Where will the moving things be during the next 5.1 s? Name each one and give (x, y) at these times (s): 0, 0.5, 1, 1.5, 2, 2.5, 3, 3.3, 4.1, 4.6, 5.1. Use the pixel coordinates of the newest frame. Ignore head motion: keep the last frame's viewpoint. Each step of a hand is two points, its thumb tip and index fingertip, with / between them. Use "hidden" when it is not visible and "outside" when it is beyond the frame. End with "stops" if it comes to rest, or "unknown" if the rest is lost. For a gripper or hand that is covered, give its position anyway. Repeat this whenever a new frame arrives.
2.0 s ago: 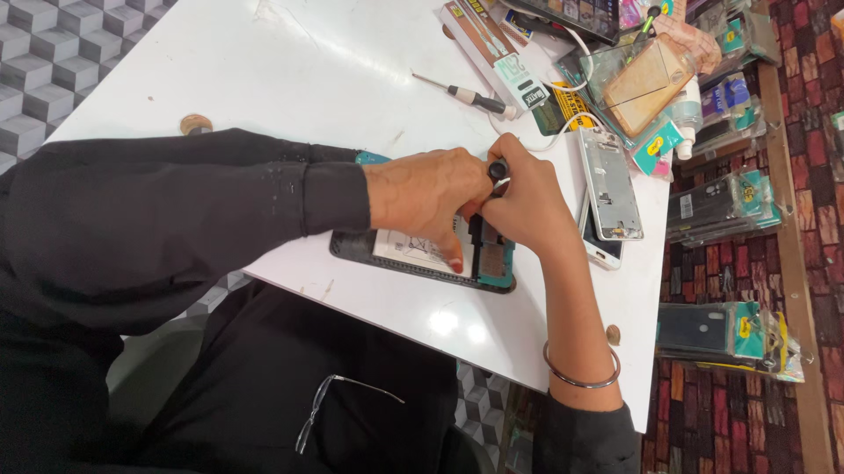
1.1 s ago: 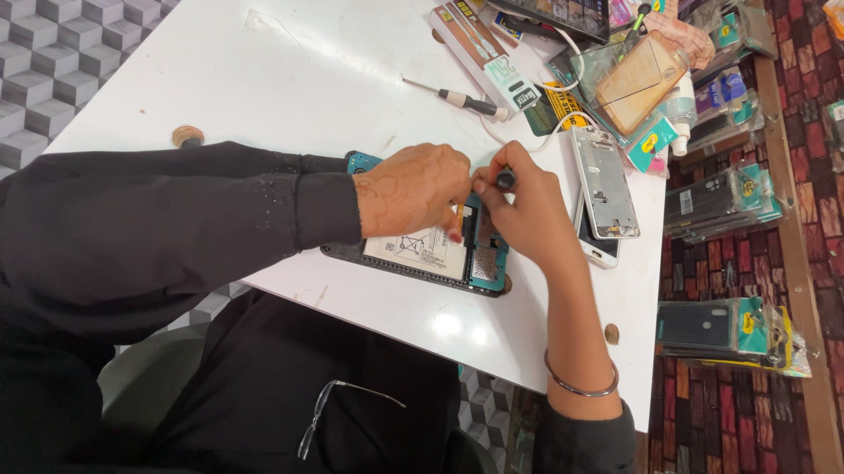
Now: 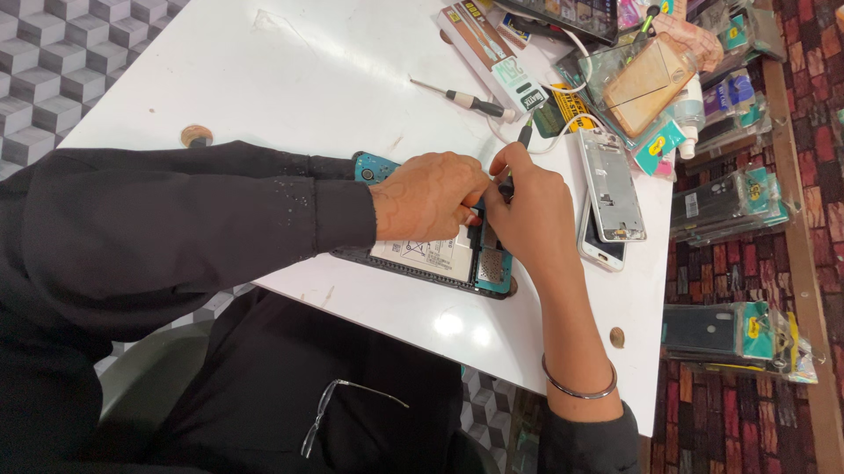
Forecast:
black and green screwdriver: (518, 155) (509, 152) (508, 154) (510, 156) (508, 156) (511, 154) (510, 154) (513, 153) (524, 150) (557, 173) (577, 166)
left hand: (469, 226)/(461, 212) (467, 218)/(456, 204) (465, 205)/(459, 206) (427, 209)/(440, 217) (436, 201)/(444, 203) (436, 212)/(428, 218) (435, 212)/(426, 221) (439, 190)/(460, 208) (459, 251)/(470, 193) (450, 309)/(490, 254) (477, 296)/(514, 203)
right hand: (493, 188)/(499, 171) (486, 189)/(491, 170) (482, 196)/(488, 171) (466, 237)/(480, 168) (464, 236)/(482, 172) (467, 236)/(485, 166) (471, 236)/(484, 169) (468, 233)/(483, 165) (490, 191)/(499, 147) (619, 141)/(559, 140) (622, 139)/(581, 138)

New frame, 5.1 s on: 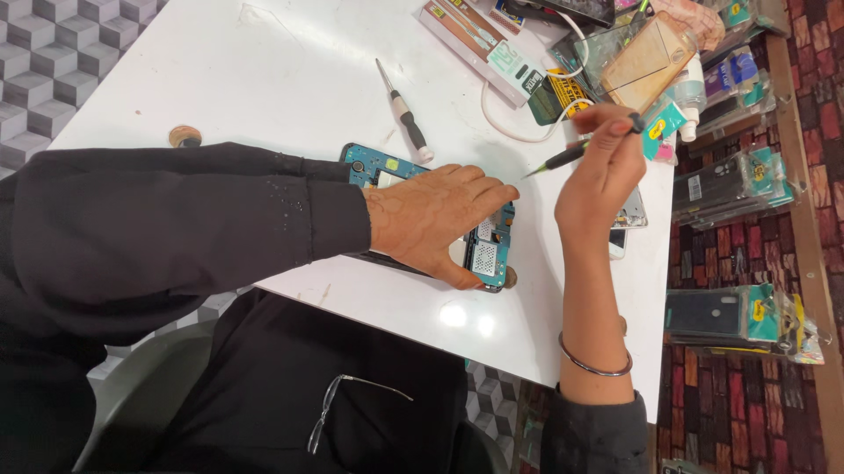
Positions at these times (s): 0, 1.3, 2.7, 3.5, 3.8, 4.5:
black and green screwdriver: (578, 151) (534, 204) (537, 212) (551, 313) (541, 312) (529, 293)
right hand: (624, 121)/(582, 122) (514, 259)/(521, 208) (516, 237)/(522, 216) (568, 339)/(574, 332) (557, 332)/(563, 315) (527, 304)/(543, 287)

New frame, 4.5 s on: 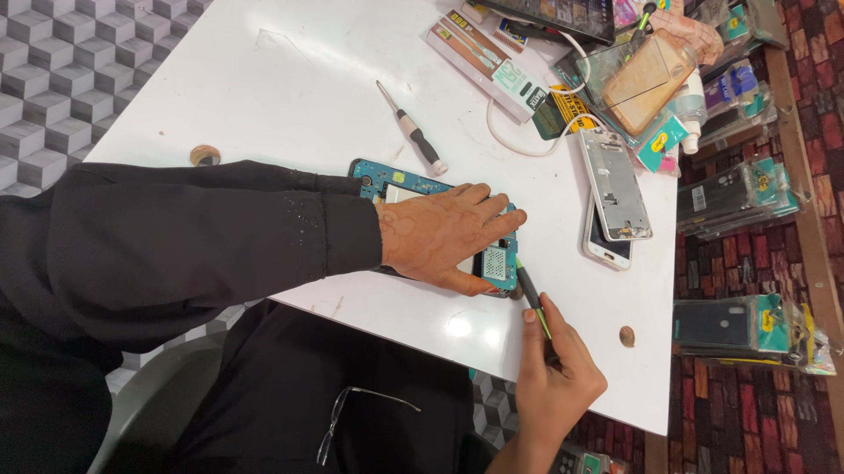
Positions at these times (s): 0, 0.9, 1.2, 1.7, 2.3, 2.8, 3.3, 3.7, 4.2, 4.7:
black and green screwdriver: (534, 302) (537, 294) (537, 291) (538, 289) (546, 297) (538, 287) (541, 290) (613, 318) (589, 235) (560, 223)
right hand: (532, 312)/(548, 295) (541, 307)/(553, 295) (541, 305)/(553, 294) (546, 300)/(554, 294) (561, 312)/(565, 302) (542, 301)/(554, 293) (549, 308)/(557, 293) (576, 312)/(627, 319) (590, 236)/(602, 228) (559, 225)/(563, 213)

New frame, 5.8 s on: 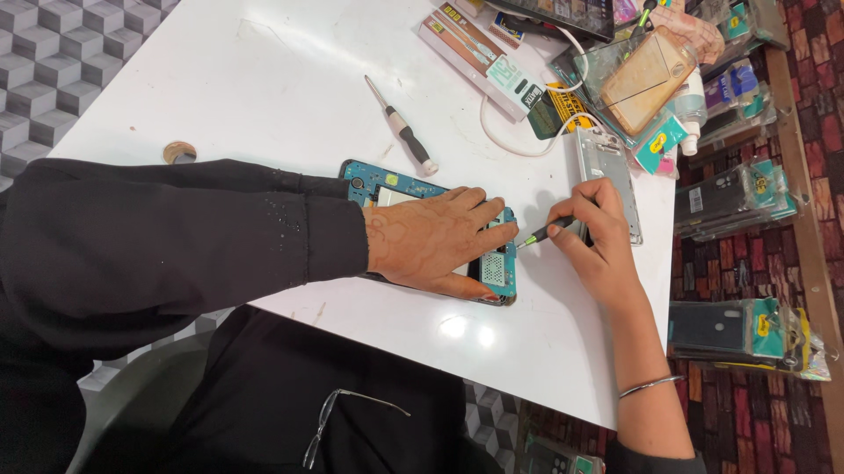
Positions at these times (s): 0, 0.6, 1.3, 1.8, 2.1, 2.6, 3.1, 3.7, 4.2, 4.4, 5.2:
black and green screwdriver: (551, 229) (556, 222) (569, 229) (558, 273) (560, 273) (543, 272) (551, 287) (547, 285) (555, 268) (564, 263) (551, 276)
left hand: (487, 303)/(509, 227) (487, 301)/(506, 232) (485, 301)/(508, 230) (487, 302)/(508, 229) (487, 301)/(506, 232) (488, 303)/(505, 231) (487, 300)/(509, 225) (482, 300)/(501, 233) (479, 300)/(510, 238) (479, 305)/(503, 244) (476, 302)/(502, 238)
right hand: (552, 233)/(555, 223) (562, 223)/(567, 214) (542, 253)/(574, 223) (516, 275)/(522, 239) (516, 273)/(520, 242) (507, 266)/(519, 244) (521, 263)/(523, 241) (523, 246)/(526, 232) (527, 236)/(531, 224) (530, 239)/(534, 227) (516, 252)/(519, 241)

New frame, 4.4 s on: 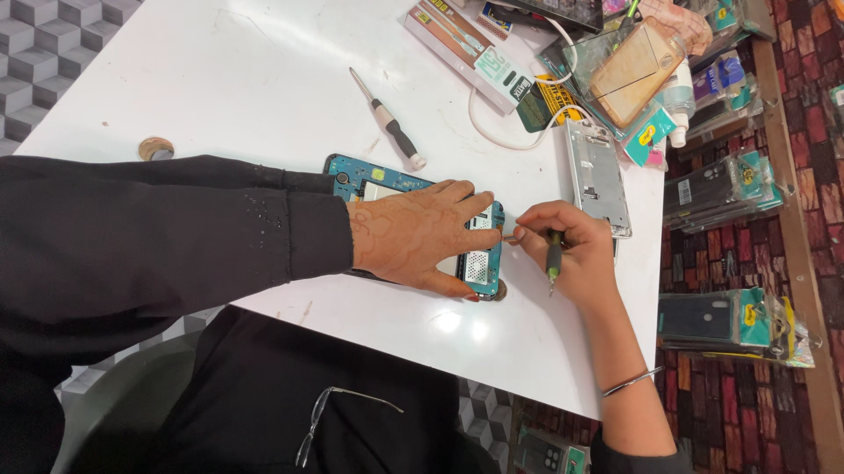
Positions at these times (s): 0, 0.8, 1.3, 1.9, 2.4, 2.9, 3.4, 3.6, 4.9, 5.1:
black and green screwdriver: (554, 257) (542, 271) (530, 271) (511, 287) (508, 285) (511, 287) (543, 281) (543, 286) (522, 282) (533, 285)
left hand: (469, 302)/(493, 239) (466, 299)/(492, 233) (466, 297)/(493, 235) (470, 309)/(470, 251) (467, 307)/(468, 250) (462, 303)/(466, 248) (456, 289)/(493, 240) (457, 288)/(494, 233) (466, 287)/(474, 224) (468, 290)/(469, 214)
right hand: (520, 233)/(524, 221) (506, 247)/(508, 236) (500, 245)/(505, 237) (506, 248)/(500, 236) (503, 247)/(499, 236) (503, 258)/(496, 244) (531, 244)/(515, 229) (536, 254)/(514, 233) (497, 248)/(502, 241) (499, 251)/(512, 259)

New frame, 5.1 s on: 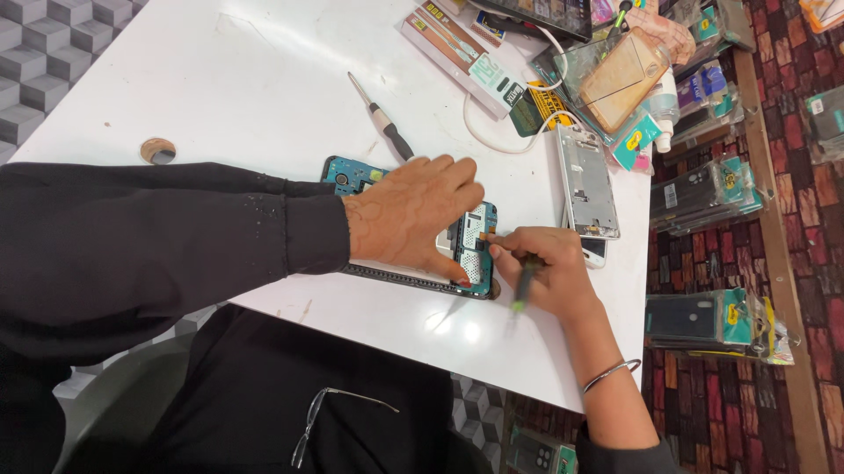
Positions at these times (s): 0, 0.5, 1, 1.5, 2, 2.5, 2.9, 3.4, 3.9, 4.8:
black and green screwdriver: (525, 280) (519, 281) (520, 280) (520, 279) (516, 281) (513, 284) (516, 291) (519, 288) (502, 285) (512, 268)
white and black screwdriver: (382, 120) (395, 103) (377, 125) (393, 128) (425, 69) (433, 69) stops
left hand: (462, 285)/(463, 211) (469, 208)/(448, 139) (424, 140)/(385, 112) (396, 155)/(407, 142) (443, 142)/(429, 106) (445, 281)/(483, 239) (448, 281)/(481, 241) (450, 280)/(480, 236) (452, 284)/(487, 241) (446, 275)/(481, 222)
right hand: (493, 247)/(505, 255) (486, 253)/(497, 248) (485, 253)/(497, 246) (484, 253)/(496, 244) (488, 254)/(494, 241) (507, 254)/(498, 241) (511, 253)/(496, 237) (513, 252)/(498, 237) (481, 256)/(499, 251) (495, 236)/(493, 229)

